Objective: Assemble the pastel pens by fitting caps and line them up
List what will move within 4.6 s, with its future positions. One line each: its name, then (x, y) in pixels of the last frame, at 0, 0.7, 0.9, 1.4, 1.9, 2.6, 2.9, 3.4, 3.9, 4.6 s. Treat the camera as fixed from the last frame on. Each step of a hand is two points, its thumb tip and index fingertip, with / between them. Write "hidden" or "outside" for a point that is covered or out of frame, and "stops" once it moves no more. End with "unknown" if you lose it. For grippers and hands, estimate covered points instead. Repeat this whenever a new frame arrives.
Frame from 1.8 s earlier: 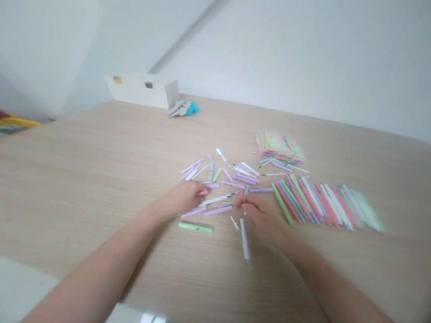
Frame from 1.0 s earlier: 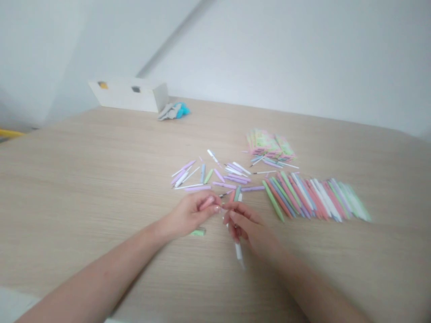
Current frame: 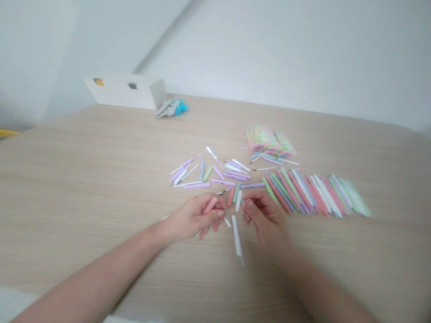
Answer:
left hand: (225, 212)/(225, 211) (224, 212)/(225, 212) (224, 212)/(225, 212) (224, 212)/(225, 212) (224, 211)/(226, 213) (225, 213)/(225, 215) (225, 212)/(223, 211) (225, 216)/(228, 211) (222, 214)/(231, 206) (217, 202)/(223, 203)
right hand: (245, 202)/(243, 204) (235, 210)/(233, 210) (235, 210)/(233, 210) (235, 210)/(233, 210) (235, 214)/(232, 213) (231, 217)/(227, 217) (233, 215)/(223, 211) (227, 219)/(221, 217) (229, 219)/(225, 215) (238, 207)/(235, 208)

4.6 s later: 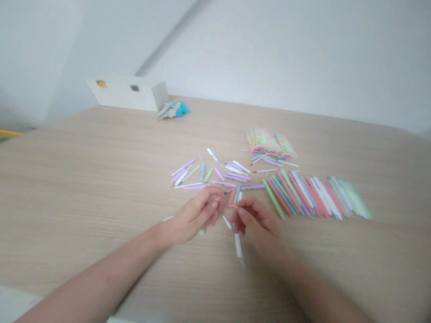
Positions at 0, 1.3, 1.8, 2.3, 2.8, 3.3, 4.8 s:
pink pen barrel: (214, 205) (204, 186) (205, 201) (207, 198) (203, 193) (202, 192) (188, 173)
small blue pen tip: (236, 207) (246, 203) stops
left hand: (218, 203)/(224, 205) (203, 180)/(204, 178) (208, 182)/(202, 180) (207, 182)/(200, 181) (201, 177)/(195, 177) (200, 177)/(194, 177) (179, 167)/(176, 168)
right hand: (239, 209)/(236, 210) (250, 201)/(249, 205) (256, 200)/(255, 201) (253, 201)/(252, 202) (253, 201)/(251, 202) (252, 200)/(252, 203) (247, 198)/(243, 197)

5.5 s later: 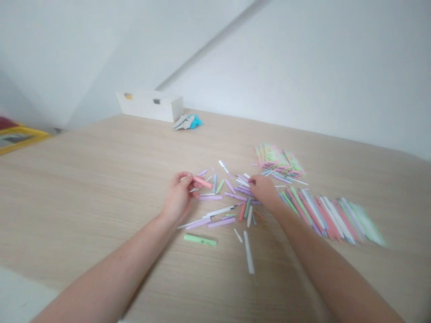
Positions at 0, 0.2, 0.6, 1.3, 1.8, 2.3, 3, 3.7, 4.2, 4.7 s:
pink pen barrel: (203, 182) (203, 182) (204, 184) (212, 189) (217, 193) (219, 194) (228, 197) (227, 194) (228, 196) (228, 205)
white pen refill: hidden hidden hidden (247, 195) (249, 200) (252, 201) (259, 200) (247, 196) (246, 199) (242, 202)
left hand: (195, 175)/(193, 176) (196, 175)/(193, 177) (197, 176)/(195, 177) (205, 179)/(201, 179) (210, 184)/(207, 184) (212, 186)/(208, 185) (217, 195)/(220, 193) (217, 195)/(220, 190) (221, 195)/(220, 192) (225, 208)/(228, 209)
right hand: (253, 182)/(249, 182) (252, 183)/(249, 184) (252, 187)/(250, 188) (243, 198)/(244, 188) (256, 198)/(246, 200) (251, 200)/(241, 199) (248, 199)/(240, 200) (257, 196)/(256, 200) (255, 196)/(253, 202) (249, 198)/(247, 202)

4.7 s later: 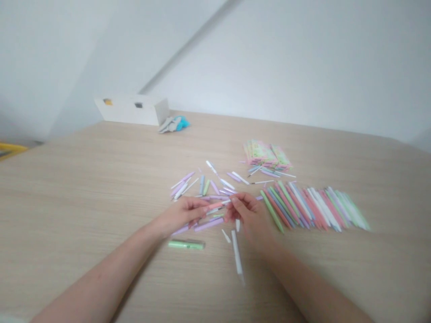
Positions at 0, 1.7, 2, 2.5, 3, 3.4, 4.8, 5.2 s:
pink pen barrel: (213, 206) (207, 196) stops
white pen refill: (226, 202) (216, 190) stops
left hand: (210, 210)/(214, 210) (206, 198)/(209, 198) (204, 200)/(208, 201) (204, 201)/(206, 203) (203, 203)/(206, 203) (206, 201)/(210, 200) stops

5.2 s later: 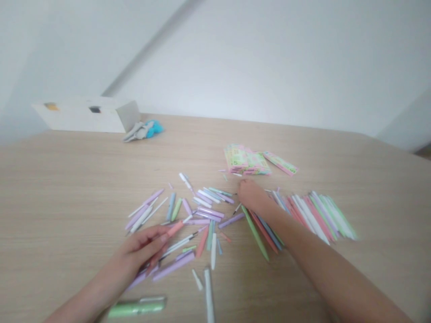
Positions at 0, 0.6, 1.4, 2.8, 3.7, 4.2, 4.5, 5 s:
white pen refill: (247, 191) (247, 191) (247, 191) hidden (219, 200) stops
right hand: (237, 194)/(238, 187) (226, 192)/(226, 193) (278, 188)/(278, 189) unknown

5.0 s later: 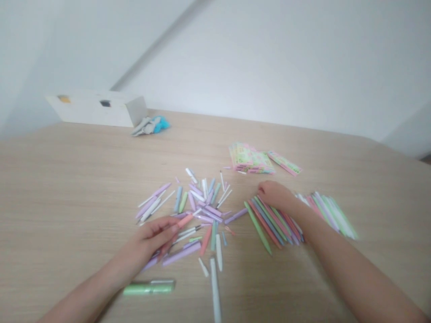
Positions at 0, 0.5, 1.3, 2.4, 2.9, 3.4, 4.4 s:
pink pen barrel: (185, 221) (185, 220) (185, 221) (185, 220) (185, 222) (185, 221) (190, 230)
white pen refill: (197, 212) (197, 211) (198, 212) (198, 212) (197, 212) (197, 212) (205, 223)
purple pen barrel: (236, 216) (236, 216) (236, 216) (236, 216) (236, 216) (232, 232) (230, 227)
left hand: (179, 227)/(188, 221) (180, 227)/(188, 222) (179, 227)/(187, 224) (180, 227)/(188, 222) (179, 227)/(188, 223) (180, 227)/(187, 224) (186, 236)/(191, 242)
right hand: (260, 189)/(260, 193) (263, 194)/(259, 196) (275, 193)/(267, 194) (257, 199)/(252, 196) (253, 210)/(243, 202) (244, 231)/(238, 232) (230, 206)/(221, 195)

